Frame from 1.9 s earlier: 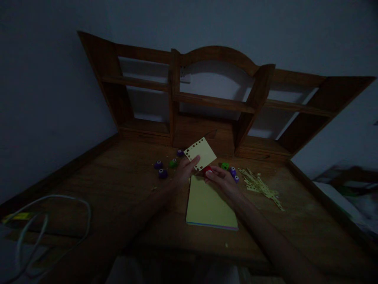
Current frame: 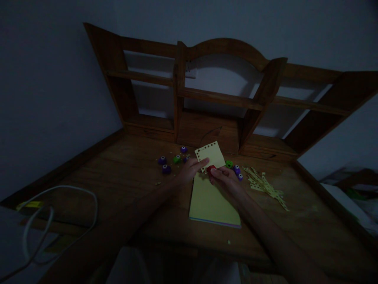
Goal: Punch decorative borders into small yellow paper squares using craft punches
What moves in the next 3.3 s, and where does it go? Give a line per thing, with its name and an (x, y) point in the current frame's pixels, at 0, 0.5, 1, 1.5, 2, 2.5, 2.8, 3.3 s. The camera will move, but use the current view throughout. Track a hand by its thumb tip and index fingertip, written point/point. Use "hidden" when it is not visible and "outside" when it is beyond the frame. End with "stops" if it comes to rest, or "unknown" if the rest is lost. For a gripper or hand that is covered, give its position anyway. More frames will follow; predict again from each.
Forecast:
small yellow paper square: (210, 157) (211, 155) (210, 158) (211, 158) (207, 154) (204, 151) stops
red craft punch: (211, 170) (213, 169) (212, 170) (212, 169) (210, 170) (210, 170) (217, 166) (225, 166)
left hand: (208, 160)/(210, 168) (219, 172)/(221, 167) (220, 173)/(221, 166) (220, 171)/(221, 168) (207, 157)/(214, 166) (203, 153)/(210, 159) (203, 153)/(209, 157) (204, 153)/(209, 156)
right hand: (212, 171)/(213, 177) (214, 171)/(215, 174) (212, 173)/(212, 172) (212, 171)/(215, 174) (211, 174)/(211, 175) (211, 174)/(209, 170) (223, 160)/(213, 165) (226, 160)/(221, 166)

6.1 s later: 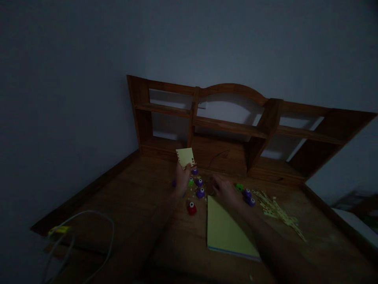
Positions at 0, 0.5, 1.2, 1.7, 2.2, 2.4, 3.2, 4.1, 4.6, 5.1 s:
small yellow paper square: (185, 158) (183, 158) (215, 173) (217, 177) (216, 175) (216, 175) (221, 177) (222, 180) (222, 175) (224, 177)
green craft punch: (191, 182) (208, 184) (237, 188) (232, 191) (233, 191) (232, 190) (234, 194) (226, 195) stops
left hand: (191, 163)/(187, 156) (189, 164)/(184, 157) (218, 181)/(217, 180) (221, 185)/(219, 188) (222, 186)/(220, 185) (222, 186)/(220, 185) (224, 188)/(222, 191) (220, 184)/(217, 186) (218, 181)/(217, 181) (220, 185)/(220, 182)

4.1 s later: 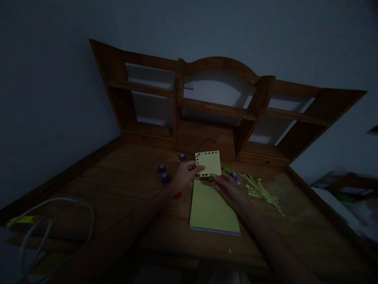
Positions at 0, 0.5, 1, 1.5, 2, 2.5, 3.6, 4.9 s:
left hand: (205, 167)/(203, 170) (203, 165)/(203, 165) (205, 169)/(205, 166) (205, 169)/(205, 167) (205, 170)/(205, 168) (205, 170)/(206, 166) (208, 175)/(208, 174) (208, 176)/(208, 176)
right hand: (215, 178)/(214, 174) (210, 183)/(211, 174) (210, 182)/(210, 176) (210, 182)/(209, 175) (210, 182)/(210, 176) (211, 180)/(212, 176) (212, 178)/(214, 183) (213, 179)/(213, 181)

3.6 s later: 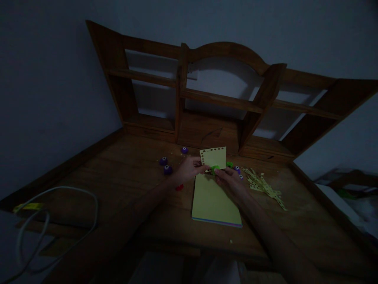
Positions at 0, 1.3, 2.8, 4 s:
small yellow paper square: (213, 159) (214, 159) (211, 160) (205, 155)
left hand: (210, 168)/(210, 167) (211, 169)/(210, 169) (214, 165)/(218, 166) (206, 156)/(209, 160)

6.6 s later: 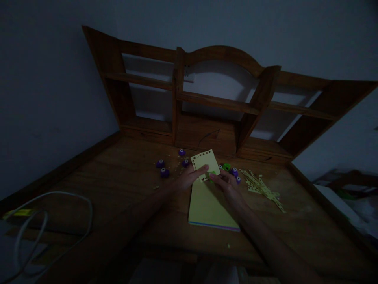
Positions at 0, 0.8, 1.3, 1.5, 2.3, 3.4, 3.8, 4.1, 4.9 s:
small yellow paper square: (206, 165) (206, 161) (193, 150) (183, 145) (175, 141) (195, 152) (200, 154) (200, 157) (201, 159)
green craft punch: (211, 175) (211, 173) (208, 175) (207, 175) hidden (203, 172) stops
purple craft punch: hidden hidden (186, 173) (186, 173) (186, 173) (217, 165) (213, 169) stops
left hand: (208, 166)/(211, 166) (206, 165)/(209, 167) (196, 152)/(201, 155) (186, 145)/(194, 150) (176, 142)/(185, 149) (197, 154)/(199, 163) (205, 163)/(202, 167) (204, 164)/(203, 167) (204, 166)/(203, 166)
right hand: (211, 174)/(211, 174) (213, 171)/(214, 178) (210, 175)/(208, 177) (207, 177)/(206, 176) (197, 178)/(196, 168) (222, 166)/(218, 159) (210, 175)/(212, 166) (209, 176)/(211, 168) (209, 176)/(210, 169)

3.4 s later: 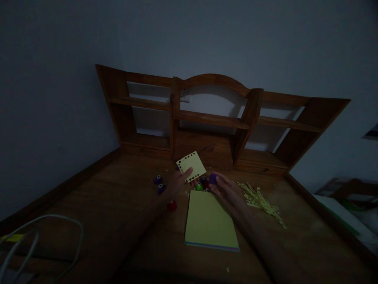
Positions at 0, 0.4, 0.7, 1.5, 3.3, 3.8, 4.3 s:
small yellow paper square: (191, 166) (196, 169) (197, 172) (198, 174) (203, 179) (203, 180) (202, 177)
purple craft punch: (213, 179) (210, 184) (208, 185) (208, 184) (208, 187) stops
left hand: (193, 169)/(196, 178) (201, 178)/(199, 182) (201, 179)/(199, 181) (200, 180)/(200, 181) (201, 184)/(202, 184) (201, 185)/(201, 184) (204, 184)/(204, 180)
right hand: (218, 180)/(214, 173) (207, 190)/(208, 181) (205, 191)/(208, 183) (206, 191)/(207, 184) (207, 188)/(207, 189) stops

